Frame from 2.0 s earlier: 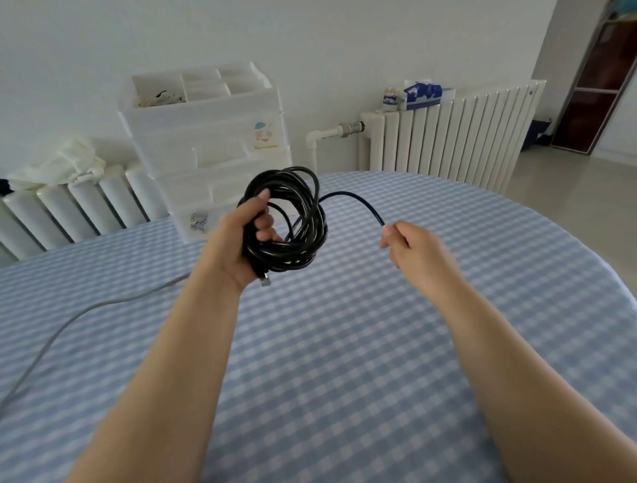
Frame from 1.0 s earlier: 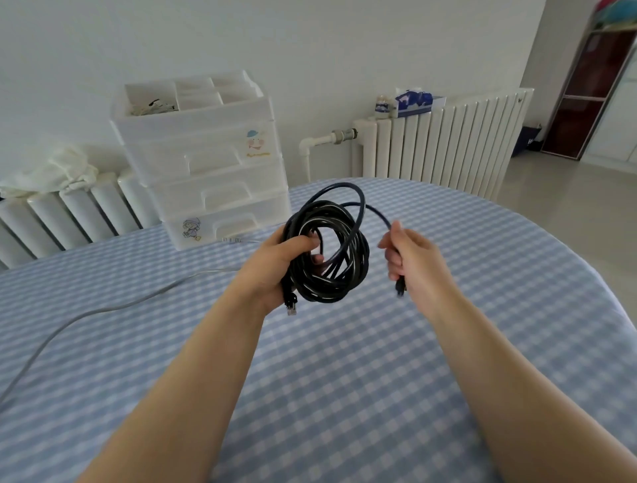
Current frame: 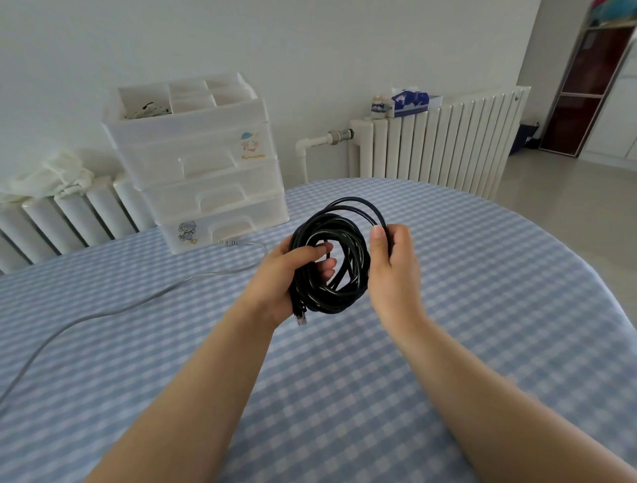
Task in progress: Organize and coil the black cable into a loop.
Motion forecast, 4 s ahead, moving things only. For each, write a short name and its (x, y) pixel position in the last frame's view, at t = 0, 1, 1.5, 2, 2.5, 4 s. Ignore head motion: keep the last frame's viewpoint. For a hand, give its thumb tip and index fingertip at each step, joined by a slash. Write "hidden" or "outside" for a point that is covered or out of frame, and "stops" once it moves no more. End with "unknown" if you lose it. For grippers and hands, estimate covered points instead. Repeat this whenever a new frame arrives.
black network cable: (333, 259) (324, 258) (318, 254) (322, 253) (312, 243) (341, 233)
left hand: (327, 250)/(327, 239) (313, 243)/(315, 235) (304, 237)/(311, 240) (317, 237)/(322, 239) (304, 226)/(300, 237) (327, 236)/(322, 221)
right hand: (374, 228)/(371, 239) (361, 236)/(357, 258) (357, 243)/(350, 265) (361, 235)/(358, 262) (376, 230)/(361, 233) (338, 256)/(337, 258)

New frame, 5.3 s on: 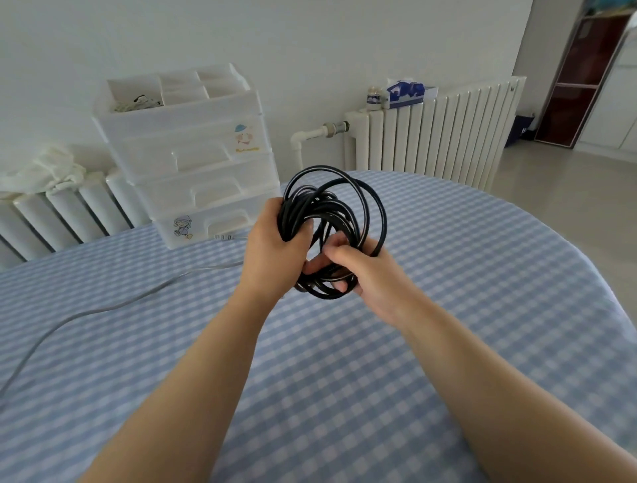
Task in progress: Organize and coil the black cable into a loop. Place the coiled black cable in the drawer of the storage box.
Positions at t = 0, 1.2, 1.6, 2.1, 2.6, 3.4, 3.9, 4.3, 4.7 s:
black network cable: (330, 231) (333, 230) (321, 238) (321, 222) (282, 224) (280, 253) (261, 245) (241, 239) (199, 223)
left hand: (307, 217)/(305, 213) (318, 215)/(310, 203) (305, 222)/(298, 217) (311, 210)/(297, 204) (269, 209)/(268, 207) (272, 227)/(271, 226) (249, 228)/(236, 237) (227, 218)/(236, 222) (187, 214)/(170, 193)
right hand: (323, 249)/(326, 257) (343, 259)/(334, 261) (331, 261)/(322, 243) (332, 255)/(326, 237) (320, 235)/(322, 235) (266, 202)/(261, 191) (261, 239)/(256, 221) (244, 218)/(249, 214) (198, 208)/(217, 170)

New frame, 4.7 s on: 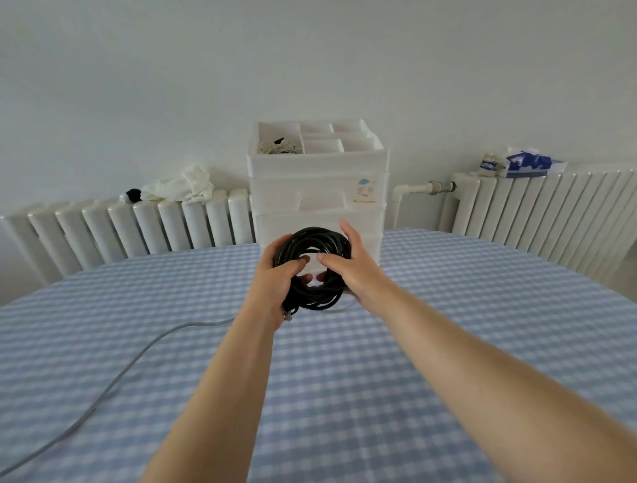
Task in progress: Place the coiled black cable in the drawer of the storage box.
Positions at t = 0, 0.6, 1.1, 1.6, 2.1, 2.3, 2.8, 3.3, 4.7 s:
black network cable: (314, 268) (281, 246) (256, 235) (255, 223) (253, 191) (260, 191) (315, 223) (306, 236) (310, 223)
translucent white plastic drawer: (318, 221) (318, 221) (318, 221) (317, 226) (325, 244) (326, 257) (331, 268) (331, 268) (321, 231)
left hand: (307, 258)/(296, 235) (267, 247)/(266, 218) (241, 238)/(240, 207) (243, 227)/(237, 201) (245, 195)/(229, 174) (254, 199)/(239, 178) (301, 228)/(307, 225) (304, 237)/(303, 243) (287, 219)/(275, 183)
right hand: (317, 254)/(338, 219) (325, 217)/(323, 207) (344, 230)/(329, 218) (345, 244)/(331, 221) (345, 238)/(314, 222) (345, 253)/(307, 241) (335, 200)/(331, 187) (307, 269)/(303, 221) (311, 227)/(313, 215)

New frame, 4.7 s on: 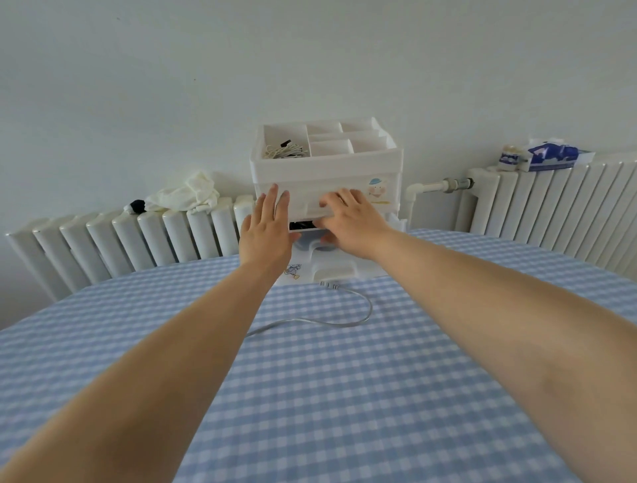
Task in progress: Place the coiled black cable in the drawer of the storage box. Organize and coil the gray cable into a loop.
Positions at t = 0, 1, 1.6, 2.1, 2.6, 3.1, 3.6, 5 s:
gray network cable: (259, 330) (259, 330) (344, 384) (348, 402) (436, 433) (448, 391) (396, 355) (348, 332)
left hand: (296, 228)/(282, 190) (307, 298)/(302, 287) (350, 280)/(360, 305) (290, 253)/(302, 253) (357, 267)/(368, 260) (378, 269)/(379, 296) (357, 261)/(369, 302) (326, 260)/(354, 268)
right hand: (322, 236)/(323, 223) (360, 307)/(384, 294) (373, 278)/(376, 285) (335, 320)/(325, 308) (350, 346)/(330, 320) (374, 310)/(355, 285) (379, 276)/(370, 295) (365, 341)/(355, 334)

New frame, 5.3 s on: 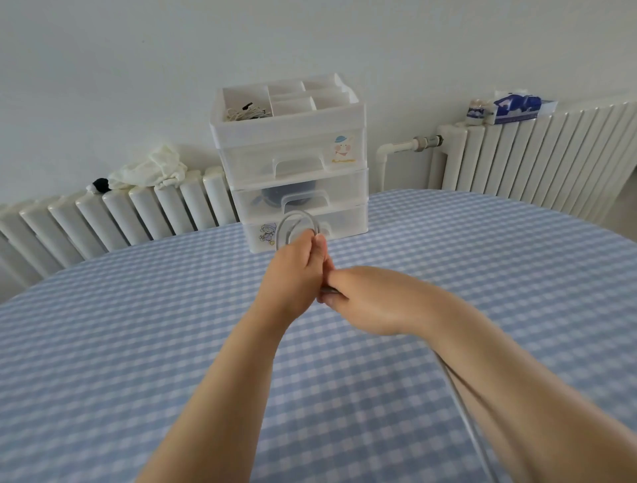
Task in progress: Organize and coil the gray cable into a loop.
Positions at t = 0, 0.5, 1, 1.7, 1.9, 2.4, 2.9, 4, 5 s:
gray network cable: (304, 234) (329, 261) (340, 288) (310, 257) (299, 247) (296, 258) (301, 274) (301, 236) (333, 291)
left hand: (320, 234)/(321, 264) (332, 237)/(314, 279) (324, 224)/(322, 262) (282, 221)/(284, 236) (261, 212)/(271, 228) (260, 205)/(292, 213) (266, 209)/(283, 212) (275, 203)/(279, 224) (326, 234)/(318, 275)
right hand: (321, 290)/(324, 301) (320, 265)/(324, 247) (331, 236)/(334, 251) (379, 232)/(370, 231) (340, 263)/(333, 266) (304, 286)/(306, 269) (323, 272)/(312, 277) (346, 258)/(346, 260) (310, 264)/(336, 261)

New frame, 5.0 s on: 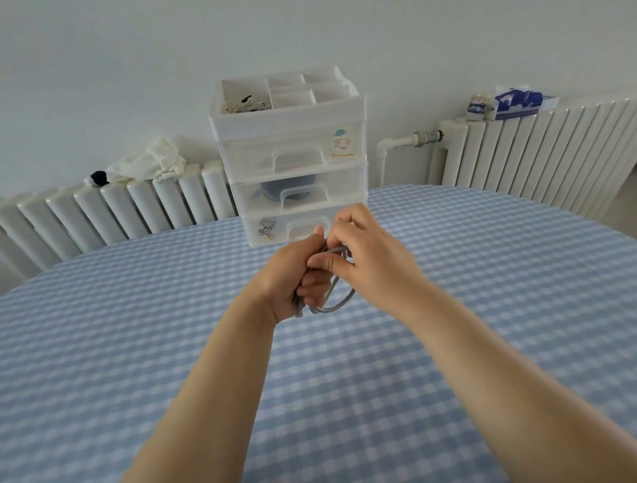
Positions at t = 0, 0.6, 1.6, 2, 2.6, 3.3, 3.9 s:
gray network cable: (330, 284) (339, 299) (327, 262) (321, 267) (327, 265) (343, 262) (341, 251)
left hand: (324, 228)/(316, 268) (333, 228)/(337, 284) (303, 224)/(298, 248) (298, 219)/(304, 253) (294, 212)/(309, 251) (344, 239)/(363, 232) (319, 243)/(329, 234)
right hand: (308, 257)/(334, 254) (319, 257)/(345, 254) (339, 253)/(320, 258) (333, 252)/(315, 258) (329, 241)/(323, 251) (341, 233)/(332, 244) (346, 225)/(335, 237)

